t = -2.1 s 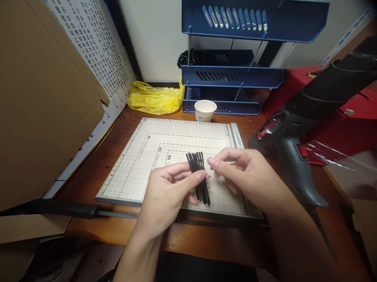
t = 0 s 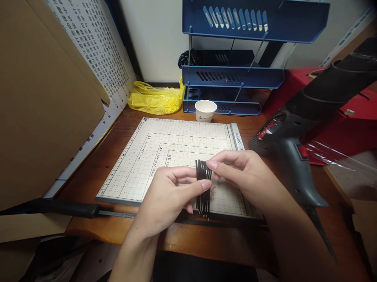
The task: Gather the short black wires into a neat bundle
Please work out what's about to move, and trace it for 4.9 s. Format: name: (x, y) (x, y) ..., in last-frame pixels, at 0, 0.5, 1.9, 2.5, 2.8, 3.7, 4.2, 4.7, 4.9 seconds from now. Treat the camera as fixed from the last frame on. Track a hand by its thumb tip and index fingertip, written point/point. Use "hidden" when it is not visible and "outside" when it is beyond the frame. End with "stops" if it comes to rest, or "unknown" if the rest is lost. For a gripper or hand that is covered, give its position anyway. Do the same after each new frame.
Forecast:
bundle of short black wires: (203, 187) (203, 186) (202, 183) (204, 181) stops
left hand: (216, 182)/(213, 183) (216, 181)/(212, 181) (213, 183)/(213, 184) (214, 186)/(216, 172) (213, 186)/(215, 176) (212, 178)/(215, 179) (210, 176)/(217, 176) (213, 182)/(218, 182) (213, 182)/(219, 187)
right hand: (204, 168)/(209, 175) (203, 167)/(203, 168) (206, 175)/(208, 173) (201, 178)/(197, 187) (200, 179)/(194, 185) (194, 167)/(203, 187) (196, 165)/(207, 183) (197, 168)/(207, 186) (196, 171)/(208, 190)

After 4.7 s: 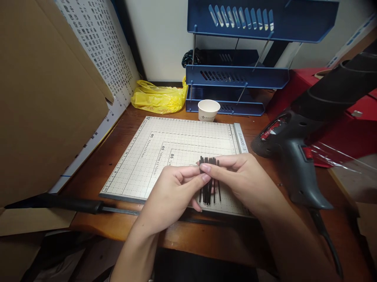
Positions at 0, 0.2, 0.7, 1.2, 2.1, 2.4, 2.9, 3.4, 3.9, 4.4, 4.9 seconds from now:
bundle of short black wires: (209, 179) (209, 181) (211, 174) (209, 176) (212, 195) (218, 200) (217, 193) (216, 195) (224, 182) (234, 171) (226, 189)
left hand: (216, 181)/(221, 182) (216, 181)/(222, 186) (221, 181)/(222, 184) (220, 181)/(224, 202) (224, 203)/(227, 233) (234, 212)/(236, 237) (227, 198)/(229, 225) (229, 204)/(227, 226) (222, 177)/(233, 204) (191, 144)/(232, 169) (237, 193)/(238, 209)
right hand: (200, 166)/(210, 185) (199, 170)/(211, 189) (204, 158)/(205, 175) (203, 157)/(213, 182) (198, 165)/(174, 166) (203, 170)/(174, 176) (208, 161)/(179, 167) (203, 166)/(179, 185) (221, 145)/(199, 176) (236, 136)/(208, 148) (208, 153)/(188, 169)

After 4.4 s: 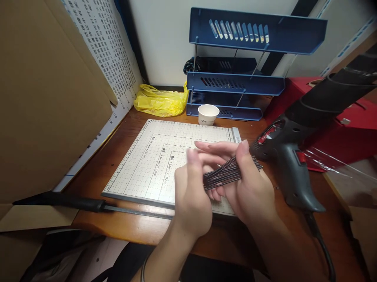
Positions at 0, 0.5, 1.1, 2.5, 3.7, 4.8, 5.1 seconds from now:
bundle of short black wires: (230, 172) (223, 189) (209, 167) (210, 168) stops
left hand: (191, 146)/(229, 170) (233, 193)/(234, 209) (221, 170)/(227, 174) (228, 176)/(228, 177) (218, 171)/(228, 167) (223, 174)/(231, 170) (224, 175)/(230, 172)
right hand: (232, 140)/(207, 150) (207, 155)/(188, 170) (204, 158)/(203, 155) (209, 151)/(208, 153) (204, 158)/(204, 156) (203, 160)/(201, 158) (202, 160)/(200, 156)

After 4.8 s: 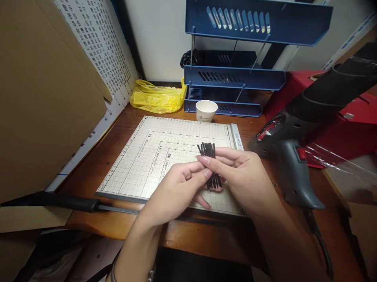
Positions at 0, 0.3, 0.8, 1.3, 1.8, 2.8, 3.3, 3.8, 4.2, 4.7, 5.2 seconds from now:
left hand: (221, 172)/(229, 168) (222, 174)/(228, 171) (222, 172)/(227, 173) (223, 173)/(224, 180) (220, 171)/(224, 178) (219, 170)/(224, 179) (220, 171)/(225, 178) (219, 171)/(221, 183) (219, 170)/(224, 179) (222, 176)/(228, 180) (220, 171)/(227, 172)
right hand: (199, 158)/(197, 156) (198, 158)/(197, 154) (200, 161)/(195, 156) (204, 158)/(201, 155) (208, 152)/(209, 151) (205, 158)/(210, 153) (205, 157)/(208, 158) (204, 156)/(207, 157) (206, 157)/(208, 158) (201, 160)/(203, 168) (203, 158)/(207, 170)

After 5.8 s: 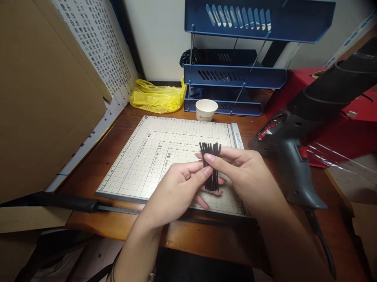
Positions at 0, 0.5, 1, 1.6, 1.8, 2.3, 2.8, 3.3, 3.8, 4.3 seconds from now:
left hand: (220, 169)/(228, 175) (219, 170)/(227, 177) (220, 172)/(228, 175) (221, 175)/(229, 177) (220, 174)/(228, 177) (221, 174)/(227, 175) (218, 169)/(226, 179) (218, 171)/(224, 184) (215, 167)/(221, 178) (215, 166)/(223, 176)
right hand: (202, 155)/(201, 164) (202, 155)/(204, 165) (203, 155)/(203, 164) (203, 155)/(203, 165) (202, 155)/(202, 164) (202, 155)/(205, 168) (204, 155)/(203, 168) (202, 155)/(198, 166) (206, 151)/(202, 148) (206, 150)/(211, 157)

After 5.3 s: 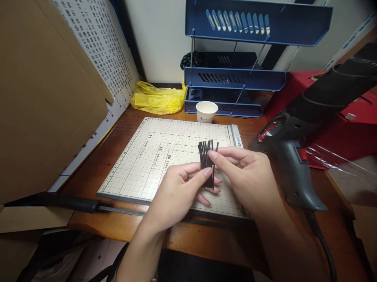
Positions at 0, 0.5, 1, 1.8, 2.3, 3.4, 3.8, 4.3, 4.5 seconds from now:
bundle of short black wires: (207, 164) (207, 166) (207, 166) (207, 166) (207, 167) (197, 160) (208, 169) stops
left hand: (215, 168)/(223, 171) (216, 168)/(223, 172) (219, 170)/(222, 179) (222, 176)/(224, 177) (222, 174)/(225, 176) (208, 162)/(215, 162) (222, 175)/(226, 178) (220, 177)/(227, 177) (219, 177)/(226, 179)
right hand: (207, 152)/(208, 159) (205, 155)/(208, 158) (207, 154)/(207, 157) (212, 151)/(211, 161) (210, 153)/(210, 161) (213, 158)/(211, 158) (209, 158)/(209, 173) (207, 165)/(212, 174) (212, 159)/(214, 175)

